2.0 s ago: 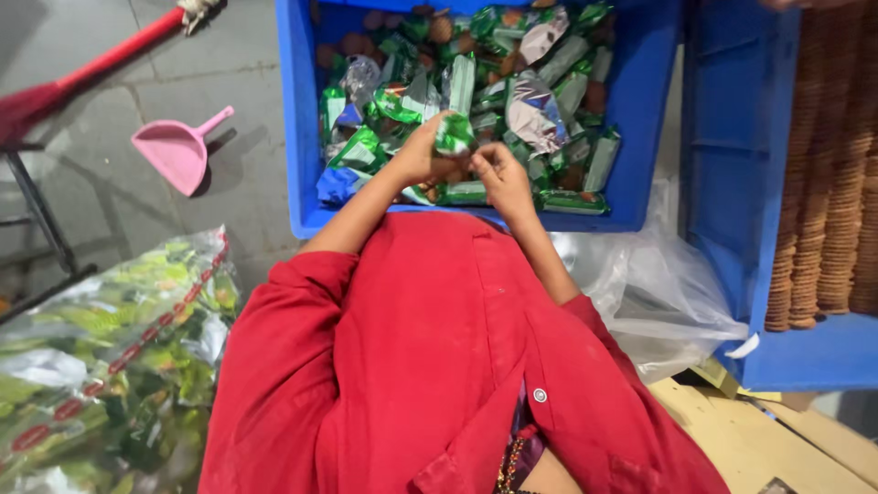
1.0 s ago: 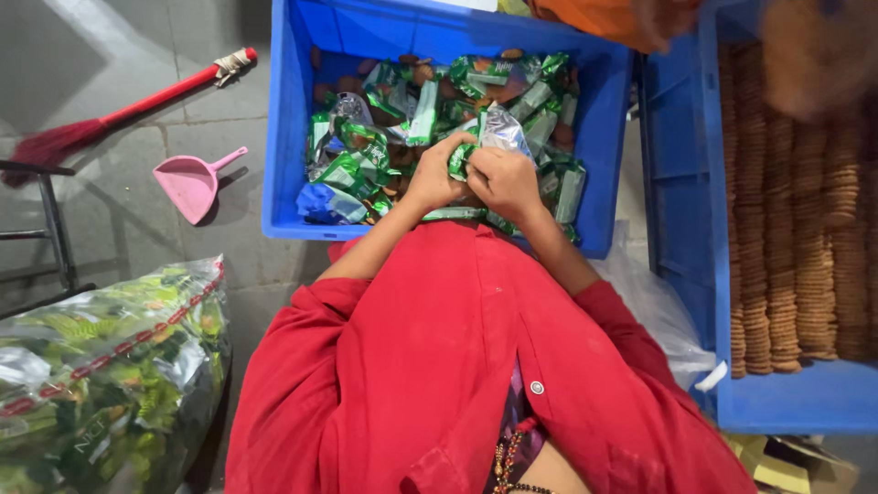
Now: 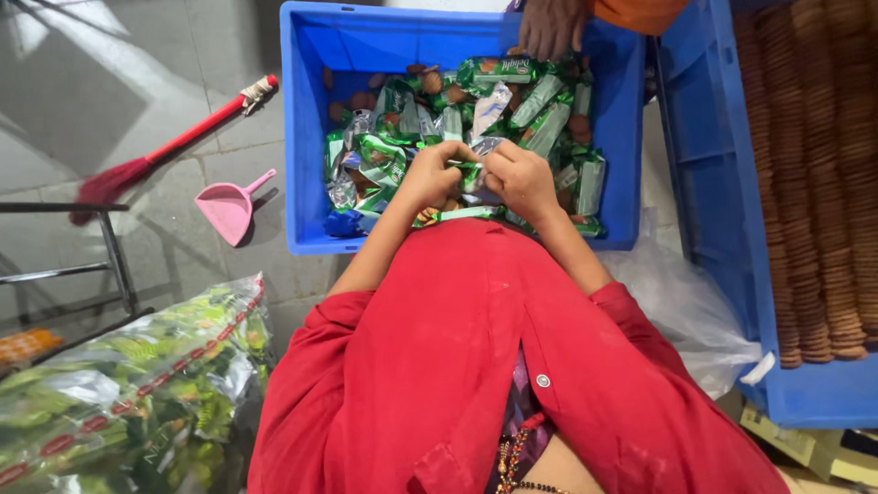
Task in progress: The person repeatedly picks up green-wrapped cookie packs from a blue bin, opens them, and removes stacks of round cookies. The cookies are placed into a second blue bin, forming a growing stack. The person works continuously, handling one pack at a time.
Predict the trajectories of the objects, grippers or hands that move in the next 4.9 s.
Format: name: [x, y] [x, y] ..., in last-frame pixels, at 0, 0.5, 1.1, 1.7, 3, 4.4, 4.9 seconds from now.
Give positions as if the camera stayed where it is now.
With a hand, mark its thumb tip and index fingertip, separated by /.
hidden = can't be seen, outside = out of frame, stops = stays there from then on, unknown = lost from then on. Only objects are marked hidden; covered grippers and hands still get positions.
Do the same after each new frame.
green cookie wrapper: [469, 174] [476, 163] [484, 163] [483, 145] [476, 153] [456, 155] [461, 146]
stack of round cookies: hidden hidden hidden hidden [478, 192] [470, 160] [471, 164]
left hand: [457, 175]/[474, 157] [474, 163]/[465, 161] [468, 154]/[467, 160] [475, 180]/[473, 168] [469, 154]/[471, 161] [459, 143]/[467, 120] [462, 145]/[465, 115]
right hand: [487, 170]/[487, 165] [485, 162]/[496, 152] [513, 146]/[512, 144] [484, 166]/[487, 165] [490, 149]/[500, 153] [470, 190]/[487, 102] [465, 208]/[489, 116]

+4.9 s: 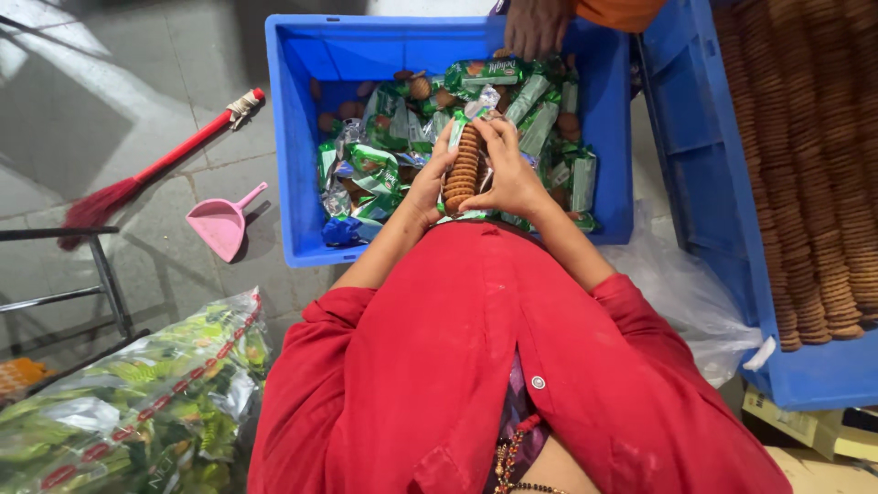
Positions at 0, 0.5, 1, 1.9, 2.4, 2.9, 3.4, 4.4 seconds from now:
green cookie wrapper: [454, 151] [456, 155] [457, 166] [447, 217] stops
stack of round cookies: [464, 169] [469, 171] [542, 165] [846, 292] outside outside outside outside
left hand: [454, 150]/[455, 120] [455, 143]/[459, 118] [441, 127]/[432, 123] [424, 232]/[423, 225] [442, 239]/[438, 233] stops
right hand: [460, 212]/[477, 120] [463, 212]/[467, 137] [573, 200]/[533, 134] [812, 314]/[869, 266] outside outside outside outside

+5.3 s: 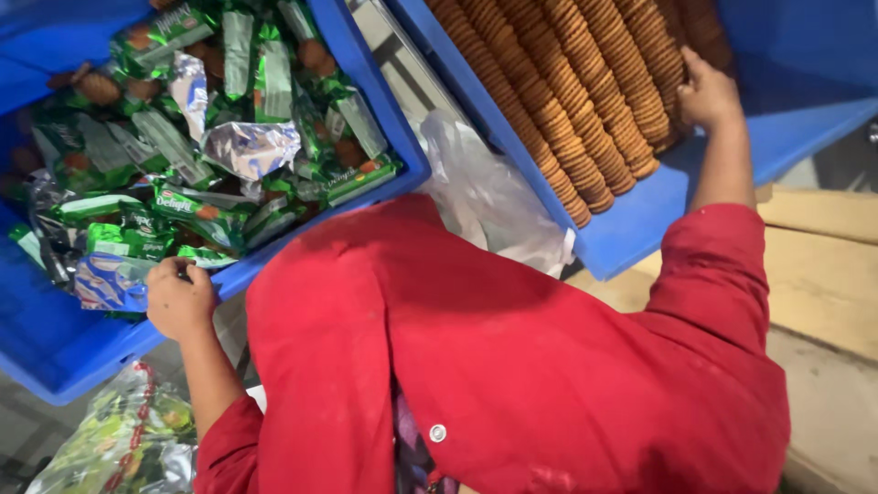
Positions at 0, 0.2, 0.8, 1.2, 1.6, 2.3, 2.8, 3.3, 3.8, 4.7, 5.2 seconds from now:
left hand: [191, 267]/[187, 265] [188, 268]/[183, 266] [187, 275]/[182, 273] [185, 276]/[180, 274] [188, 278]/[184, 276] [196, 277]/[192, 277] [196, 276]/[193, 277] [200, 279]/[198, 280] stops
right hand: [686, 78]/[690, 42] [716, 57]/[715, 50] [675, 102]/[681, 88] [653, 109]/[671, 91] [661, 107]/[676, 93] [666, 109]/[681, 92] [678, 127]/[694, 112] [652, 136]/[680, 118] [666, 131]/[678, 115] [668, 143]/[679, 110] [648, 145]/[671, 114]

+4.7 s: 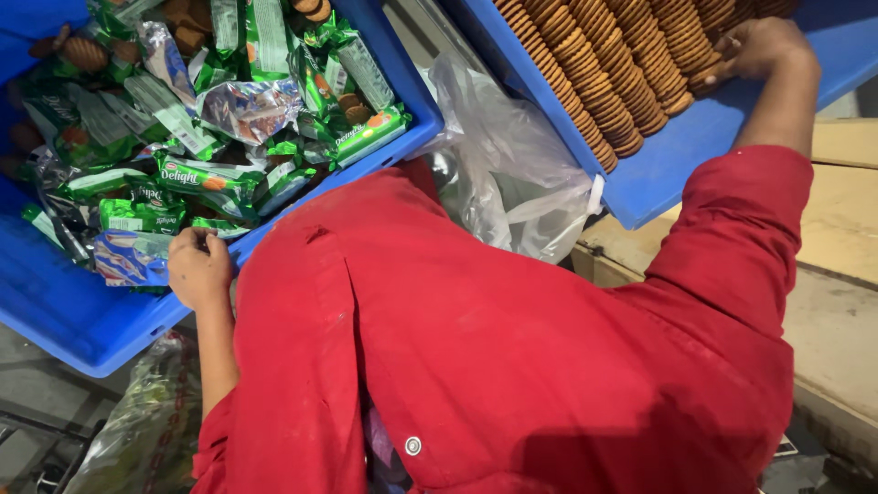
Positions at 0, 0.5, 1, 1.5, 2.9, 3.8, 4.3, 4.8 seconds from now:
green cookie wrapper: [134, 247] [134, 247] [134, 247] [112, 286] hidden hidden hidden hidden
green Delight cookie pack: [211, 180] [211, 180] [211, 180] [211, 180] [253, 190] [242, 150] [226, 168] [233, 207]
bunch of empty green and silver wrappers: hidden hidden hidden hidden [139, 209] [130, 169] [125, 154] [163, 152]
left hand: [212, 237]/[210, 236] [212, 238]/[210, 237] [229, 233]/[230, 233] [180, 245]/[99, 231] [141, 244]/[130, 240] [122, 198]/[95, 186] [130, 193]/[82, 146] [153, 184]/[152, 162]
right hand: [709, 83]/[724, 44] [686, 86]/[715, 48] [634, 90]/[650, 64] [442, 81]/[441, 76] [273, 198]/[276, 182] [263, 169]/[264, 139] [237, 188]/[246, 178] [247, 220]/[253, 209]

